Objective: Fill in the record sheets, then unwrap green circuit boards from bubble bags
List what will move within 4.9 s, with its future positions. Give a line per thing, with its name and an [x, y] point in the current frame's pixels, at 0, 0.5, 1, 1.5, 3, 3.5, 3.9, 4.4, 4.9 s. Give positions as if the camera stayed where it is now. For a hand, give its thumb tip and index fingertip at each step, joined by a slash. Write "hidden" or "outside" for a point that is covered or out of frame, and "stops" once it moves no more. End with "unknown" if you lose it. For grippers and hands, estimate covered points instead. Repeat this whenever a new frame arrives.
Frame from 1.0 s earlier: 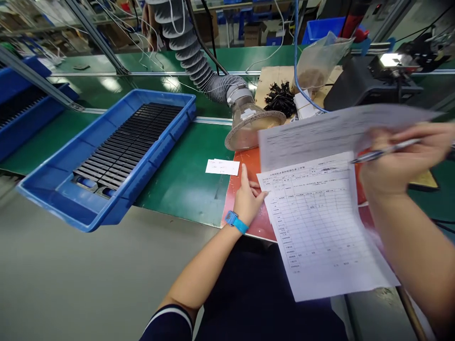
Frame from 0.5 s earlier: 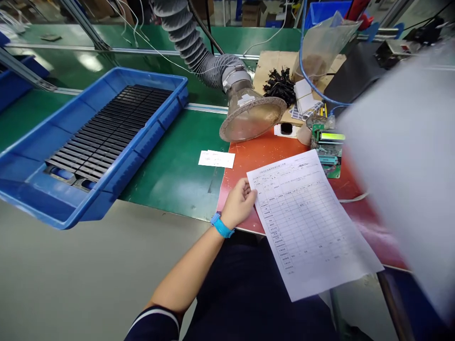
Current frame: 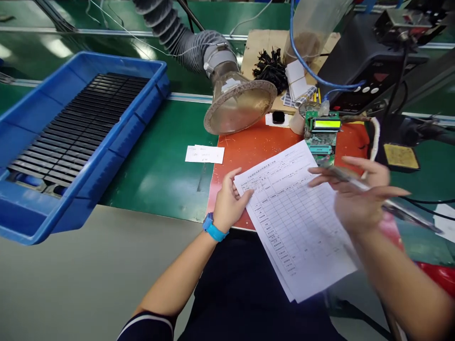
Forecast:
black and clear pen: [380, 199] [318, 197] [320, 196] [324, 206] [333, 214] [348, 191] [335, 192] [337, 192] [349, 196]
right hand: [387, 181]/[328, 172] [285, 191]/[293, 206] [288, 189]/[295, 204] [290, 200]/[299, 215] [296, 204]/[307, 222] [312, 182]/[315, 196] [300, 185]/[307, 199] [303, 187]/[315, 203] [304, 188]/[314, 202]

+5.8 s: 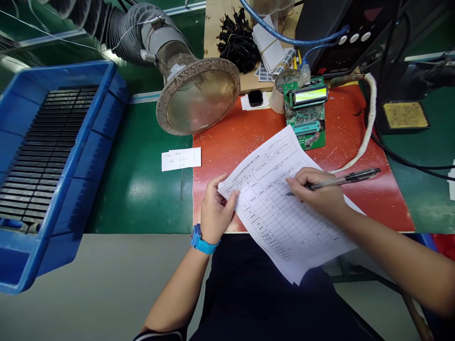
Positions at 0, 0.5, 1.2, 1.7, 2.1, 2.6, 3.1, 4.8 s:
white printed record sheet: [287, 207] [288, 206] [287, 206] [287, 206] [288, 206] [288, 207] [288, 206] [297, 210]
black and clear pen: [334, 182] [336, 182] [337, 180] [337, 181] [337, 181] [339, 181] [343, 178] [409, 156]
right hand: [289, 181]/[304, 194] [290, 181]/[307, 193] [291, 179]/[307, 190] [292, 180]/[309, 191] [292, 180]/[308, 191] [293, 178]/[309, 191] [297, 174]/[311, 188] [352, 130]/[350, 131]

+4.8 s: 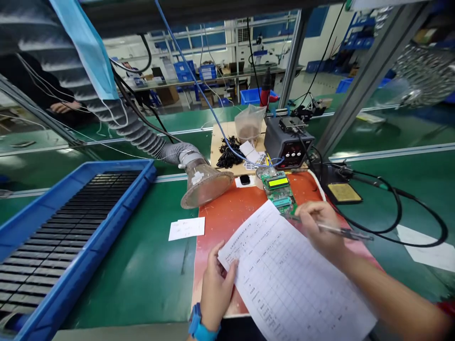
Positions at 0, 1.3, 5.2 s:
white printed record sheet: [291, 279] [265, 257] [319, 295]
left hand: [234, 260]/[223, 244] [213, 250]/[210, 242] [263, 184]/[259, 163]
right hand: [301, 212]/[301, 211] outside unknown

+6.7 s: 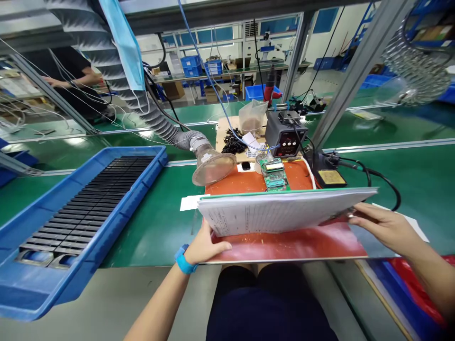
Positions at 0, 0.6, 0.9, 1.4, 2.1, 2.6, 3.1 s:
left hand: [229, 243]/[218, 207] [225, 230]/[215, 210] [231, 246]/[214, 216] [232, 233]/[215, 209] [235, 235]/[218, 213] [233, 230]/[226, 223] [240, 229]/[227, 218]
right hand: [351, 219]/[345, 206] [356, 216]/[350, 212] [360, 217]/[351, 212] [359, 216]/[348, 209] [360, 218]/[351, 214] [361, 217]/[357, 218] [359, 217]/[350, 211]

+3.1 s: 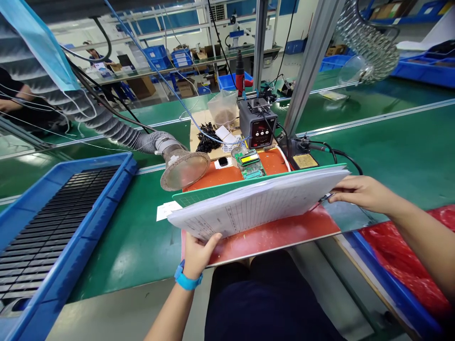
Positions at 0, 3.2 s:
left hand: [217, 232]/[205, 221] [164, 231]/[162, 225]

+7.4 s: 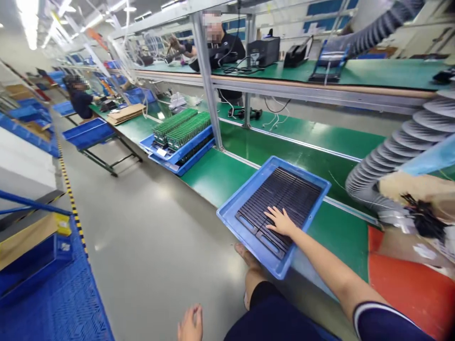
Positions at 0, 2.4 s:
right hand: [270, 228]/[267, 216] outside

